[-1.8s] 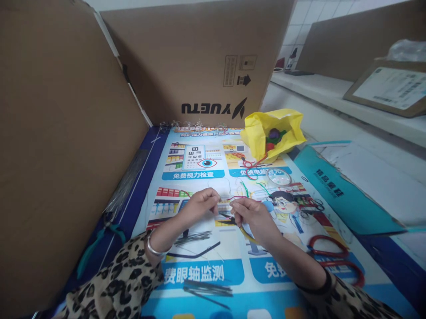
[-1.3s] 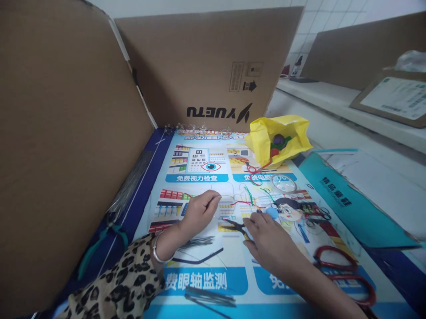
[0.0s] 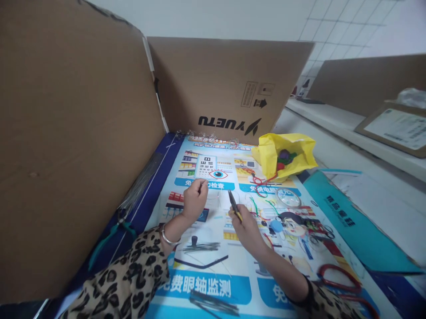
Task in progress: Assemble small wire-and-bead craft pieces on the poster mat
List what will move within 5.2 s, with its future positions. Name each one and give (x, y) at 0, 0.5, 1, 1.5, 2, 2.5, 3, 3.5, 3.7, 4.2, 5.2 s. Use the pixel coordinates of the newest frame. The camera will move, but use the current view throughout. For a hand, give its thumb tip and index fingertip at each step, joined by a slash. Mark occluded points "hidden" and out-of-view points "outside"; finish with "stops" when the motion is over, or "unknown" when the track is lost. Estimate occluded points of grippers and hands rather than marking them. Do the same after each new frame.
yellow-handled pliers: (236, 211) (237, 199) (233, 197) (235, 198) (236, 200) (236, 203) stops
thin silver wire loop: (213, 187) (217, 186) (217, 188) (219, 191) (220, 194) (222, 207) (224, 210) stops
left hand: (205, 183)/(208, 186) (211, 183)/(213, 189) (213, 186)/(216, 189) (217, 190)/(220, 194) (220, 192)/(221, 196) (221, 197)/(221, 205) (225, 200)/(226, 205) (225, 200)/(225, 206) (225, 198)/(224, 205) (221, 199)/(225, 201) (222, 199)/(224, 205)
right hand: (233, 212)/(231, 211) (233, 201)/(231, 198) (228, 198)/(230, 195) (229, 199)/(231, 195) (231, 200)/(232, 200) (232, 205)/(231, 202) stops

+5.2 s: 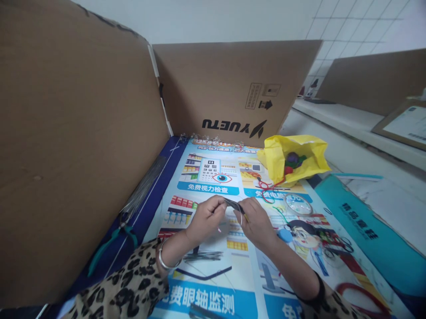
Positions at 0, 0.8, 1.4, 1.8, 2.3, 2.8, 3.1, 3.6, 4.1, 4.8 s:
yellow-handled pliers: (240, 210) (240, 208) (242, 206) (244, 202) (245, 207) (239, 209) (239, 209) stops
thin silver wire loop: (229, 217) (226, 211) (226, 209) (229, 212) (225, 210) (223, 208) (223, 208) (223, 208) (226, 213) (225, 213)
left hand: (225, 205)/(227, 211) (222, 203)/(225, 207) (217, 200)/(221, 202) (222, 206)/(226, 208) (221, 200)/(224, 200) (217, 201)/(222, 200) (217, 201)/(222, 199) (217, 201)/(222, 200) (219, 206)/(223, 208) (221, 206)/(224, 210)
right hand: (237, 211)/(235, 211) (236, 209)/(236, 208) (239, 208)/(237, 202) (238, 205)/(236, 207) (238, 205)/(237, 207) (236, 210)/(234, 210) (235, 211)/(234, 210) (235, 211)/(233, 210) (235, 212)/(232, 210) (233, 212)/(233, 214)

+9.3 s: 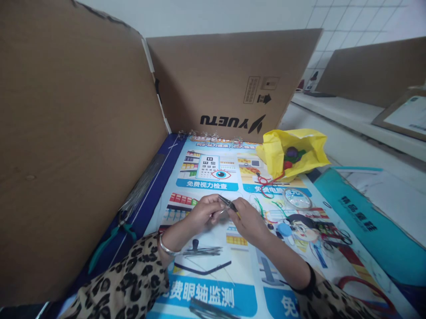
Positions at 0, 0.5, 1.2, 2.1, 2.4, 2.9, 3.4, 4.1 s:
left hand: (226, 204)/(223, 208) (224, 202)/(222, 206) (225, 202)/(225, 204) (221, 205)/(217, 207) (222, 208)/(219, 210) (226, 202)/(226, 198) (226, 199)/(225, 205) (222, 199)/(222, 204)
right hand: (230, 210)/(231, 210) (232, 208)/(232, 208) (235, 205)/(235, 205) (235, 210)/(234, 207) (235, 210)/(235, 209) (235, 205)/(239, 212) (231, 208)/(238, 216) (230, 207)/(235, 214)

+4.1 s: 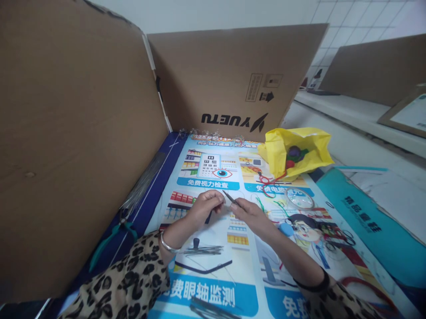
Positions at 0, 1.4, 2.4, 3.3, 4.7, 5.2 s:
yellow-handled pliers: (238, 205) (234, 205) (245, 207) (236, 236) (246, 244) (246, 244)
thin silver wire loop: (224, 200) (225, 202) (219, 202) (212, 196) (215, 195) hidden
left hand: (223, 198)/(223, 203) (224, 200)/(224, 205) (218, 194)/(215, 201) (203, 194)/(207, 192) (207, 200)/(212, 191) (212, 207)/(216, 195)
right hand: (232, 206)/(237, 214) (231, 206)/(239, 217) (241, 210)/(245, 215) (235, 249)/(235, 233) (234, 201)/(220, 192) (230, 199)/(222, 194)

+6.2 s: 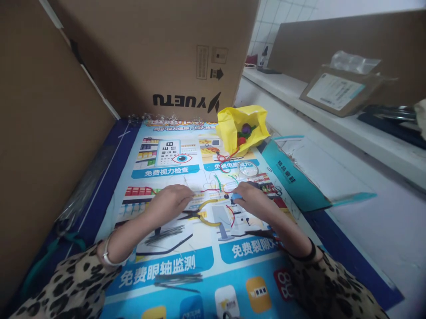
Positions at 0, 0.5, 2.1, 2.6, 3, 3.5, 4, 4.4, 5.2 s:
light blue ball: (236, 197) (236, 197) (222, 187) (220, 180) (218, 184) (221, 195) stops
left hand: (191, 198)/(195, 197) (225, 197)/(228, 199) (227, 189)/(223, 187) (224, 182)/(221, 178) (221, 189)/(220, 180) (225, 201)/(225, 193) (225, 202)/(223, 195) (225, 202)/(223, 195) (224, 202)/(218, 197)

